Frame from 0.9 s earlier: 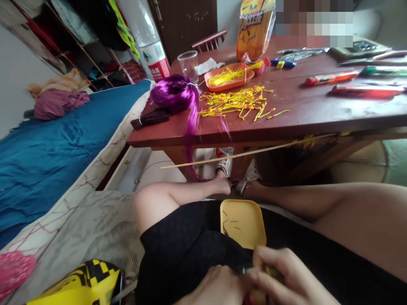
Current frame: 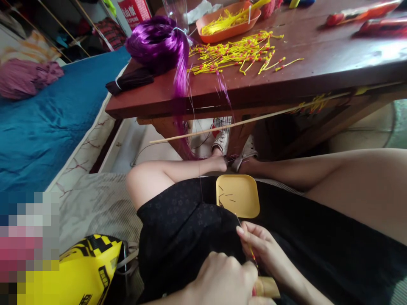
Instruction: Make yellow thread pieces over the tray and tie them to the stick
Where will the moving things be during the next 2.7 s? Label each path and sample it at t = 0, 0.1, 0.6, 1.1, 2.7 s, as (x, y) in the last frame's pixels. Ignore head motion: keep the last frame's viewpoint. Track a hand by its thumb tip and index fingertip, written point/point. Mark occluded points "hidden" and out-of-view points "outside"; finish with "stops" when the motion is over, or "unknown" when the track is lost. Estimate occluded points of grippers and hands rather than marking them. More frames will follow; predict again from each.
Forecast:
red thread spool: (261, 289) (272, 299) (230, 230) (254, 270) (206, 192)
yellow cord piece with red bead: (252, 253) (253, 241) (250, 236) (256, 255) (296, 197)
left hand: outside/(245, 282) outside/(249, 289) (225, 206)/(236, 227) (272, 289)/(246, 278) (211, 188)/(208, 185)
right hand: (237, 223)/(250, 241) (237, 219)/(250, 236) (248, 241)/(260, 254) (237, 228)/(252, 245) (310, 180)/(308, 192)

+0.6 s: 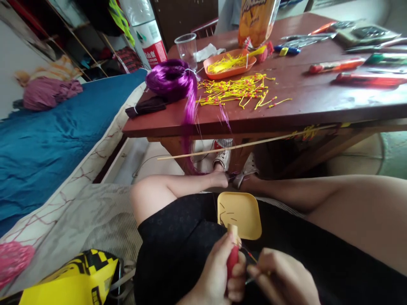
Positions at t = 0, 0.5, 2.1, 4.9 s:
green-handled hook tool: hidden hidden (307, 221) (323, 88)
red thread spool: (233, 252) (259, 302) (208, 208) (208, 206)
yellow cord piece with red bead: (253, 260) (260, 282) (297, 222) (233, 219)
left hand: (228, 226)/(239, 249) outside (214, 205)/(211, 202) (230, 211)/(226, 224)
right hand: (252, 265)/(264, 280) (240, 251)/(256, 270) (309, 205)/(309, 217) unknown

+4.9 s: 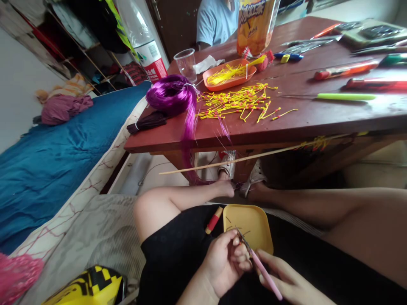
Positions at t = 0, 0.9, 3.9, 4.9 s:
pink-handled scissors: hidden (253, 253) outside outside
red lighter: (378, 85) (378, 85) (290, 211) (254, 250)
left hand: (238, 228)/(234, 244) (235, 229)/(234, 239) (239, 228)/(231, 246) (242, 235)/(233, 252)

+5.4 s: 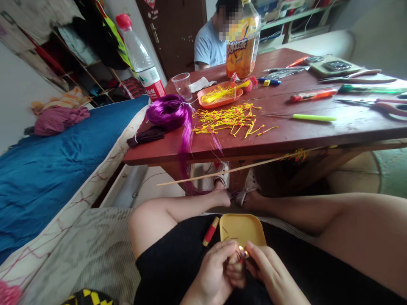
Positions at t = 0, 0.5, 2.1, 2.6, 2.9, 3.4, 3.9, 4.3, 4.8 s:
green-handled hook tool: (307, 118) (307, 118) (307, 118) (307, 118) (304, 118) (333, 125) stops
red lighter: (250, 259) (250, 260) hidden hidden hidden (338, 109) stops
yellow cord piece with red bead: (239, 250) (238, 249) (238, 250) (230, 227) (234, 230) (238, 232) (240, 229) (242, 224) (246, 231)
left hand: (238, 243)/(230, 262) (240, 244)/(231, 263) (233, 241)/(231, 256) (225, 232)/(228, 247) (221, 233)/(227, 253) (225, 236)/(230, 253) (225, 234)/(232, 253) (228, 230)/(239, 251) (245, 231)/(244, 243)

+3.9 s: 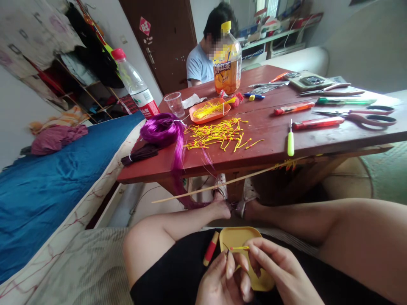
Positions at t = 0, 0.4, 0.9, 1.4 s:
yellow cord piece with red bead: (238, 248) (240, 243) (244, 250) (247, 255)
left hand: (224, 254)/(231, 277) (226, 249)/(239, 273) (243, 250)/(244, 264) (244, 254)/(247, 269)
right hand: (250, 246)/(246, 261) (250, 234)/(251, 250) (247, 244)/(244, 254) (245, 246)/(244, 255)

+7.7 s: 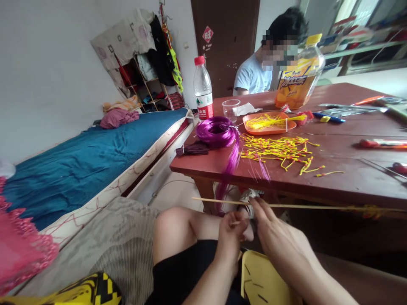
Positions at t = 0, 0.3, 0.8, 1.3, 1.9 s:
left hand: (251, 220)/(245, 219) (237, 240)/(234, 239) (223, 232)/(222, 231) (245, 250)/(243, 249) (242, 251)/(241, 256)
right hand: (269, 223)/(254, 202) (315, 220)/(317, 200) unknown

